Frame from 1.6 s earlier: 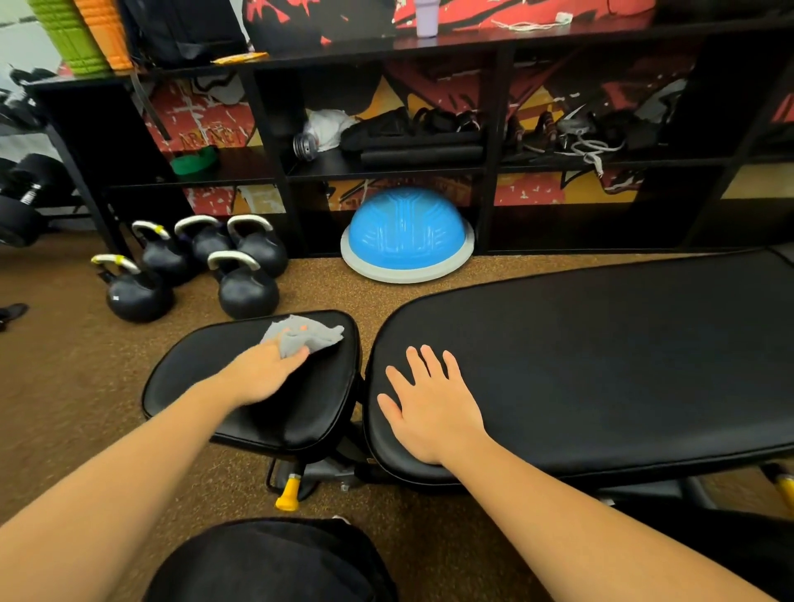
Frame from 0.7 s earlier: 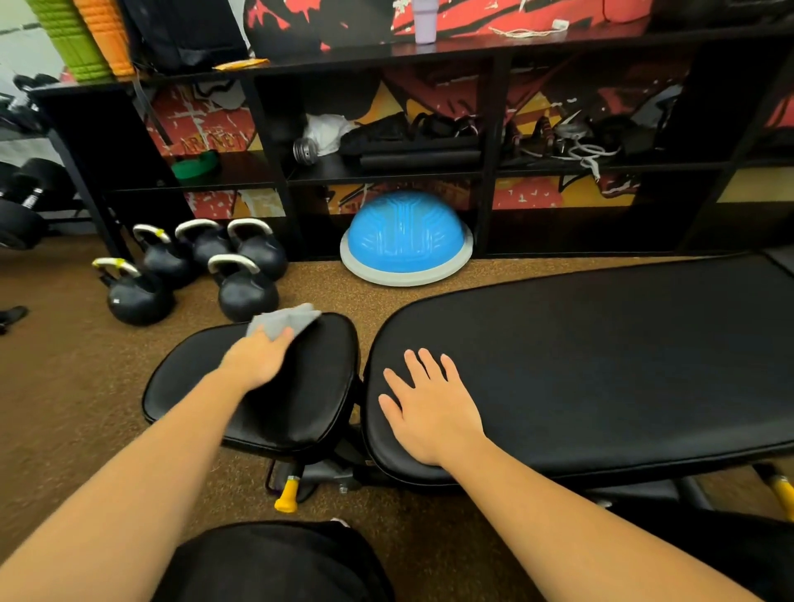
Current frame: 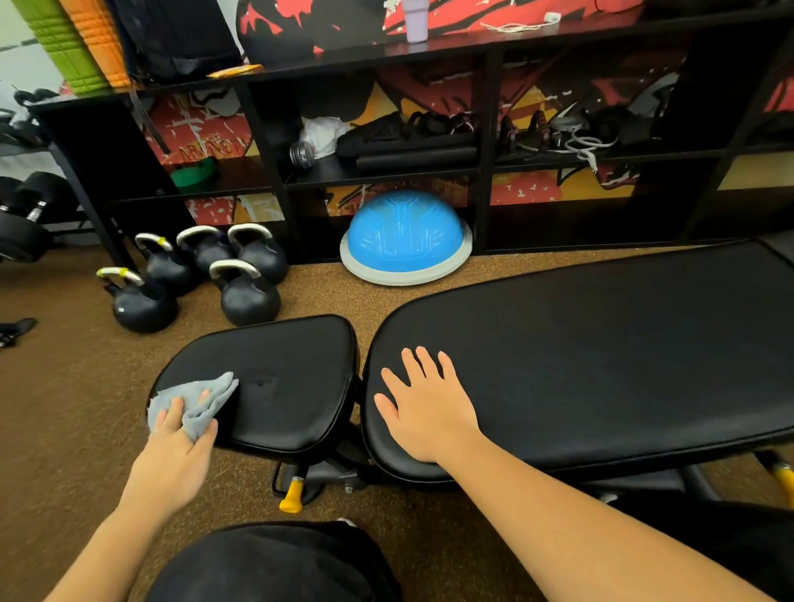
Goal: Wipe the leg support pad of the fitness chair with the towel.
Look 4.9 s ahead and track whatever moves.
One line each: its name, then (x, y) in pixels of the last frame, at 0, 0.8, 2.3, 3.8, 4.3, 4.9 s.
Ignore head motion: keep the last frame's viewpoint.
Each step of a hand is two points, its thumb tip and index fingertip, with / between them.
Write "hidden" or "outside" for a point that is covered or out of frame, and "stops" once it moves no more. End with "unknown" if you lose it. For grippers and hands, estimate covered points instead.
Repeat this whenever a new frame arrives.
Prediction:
gray cloth towel: (193, 402) (224, 392) (209, 354) (227, 350) (264, 381) (207, 349)
left hand: (210, 425)/(204, 399) (236, 405)/(232, 383) (228, 367)/(224, 360) (235, 367)/(233, 360) (271, 407)/(265, 370) (228, 354)/(221, 339)

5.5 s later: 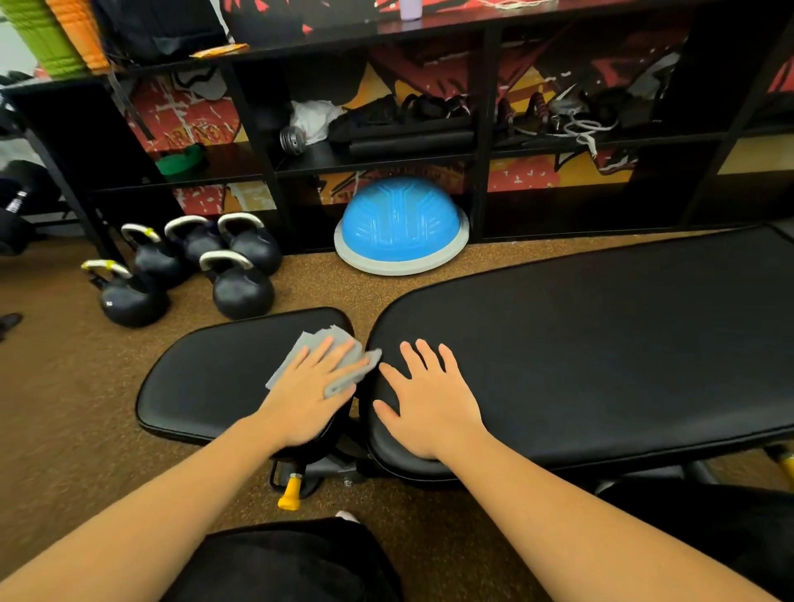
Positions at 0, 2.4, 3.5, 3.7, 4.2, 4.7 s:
gray cloth towel: (325, 356) (152, 420) (311, 351) (243, 375) (272, 384) (271, 400)
left hand: (350, 390)/(369, 355) (170, 406)/(144, 436) (339, 377)/(354, 349) (271, 383)/(264, 354) (282, 410)/(296, 376) (290, 436)/(304, 393)

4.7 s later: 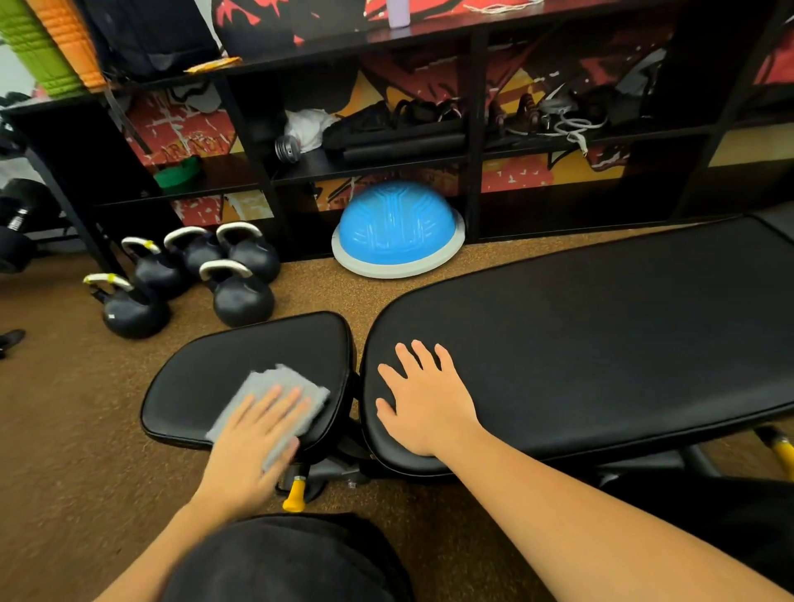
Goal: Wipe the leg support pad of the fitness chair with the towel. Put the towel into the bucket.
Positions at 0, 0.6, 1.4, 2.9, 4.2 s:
gray cloth towel: (273, 403) (274, 451) (128, 419) (322, 417) (401, 355)
left hand: (292, 438)/(305, 395) (260, 481)/(298, 462) (145, 392)/(159, 411) (336, 442)/(331, 397) (416, 366)/(397, 346)
right hand: (379, 395)/(382, 357) (381, 394)/(383, 358) (381, 392)/(383, 359) (394, 400)/(396, 364) (538, 429)/(523, 405)

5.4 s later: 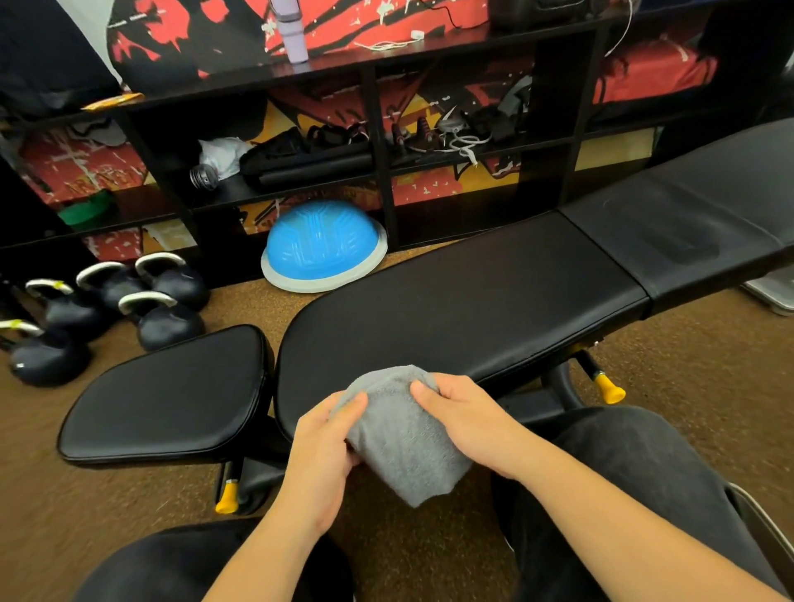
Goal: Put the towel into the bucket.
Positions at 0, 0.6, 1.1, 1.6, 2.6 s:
gray cloth towel: (402, 432) (422, 418) (461, 397) (691, 424) (685, 497)
left hand: (365, 397)/(380, 385) (434, 410)/(424, 382) (446, 382)/(447, 356) (642, 391)/(665, 339) (611, 464)/(584, 460)
right hand: (411, 382)/(405, 411) (417, 362)/(408, 361) (475, 348)/(456, 332) (715, 395)/(699, 346) (730, 481)/(737, 467)

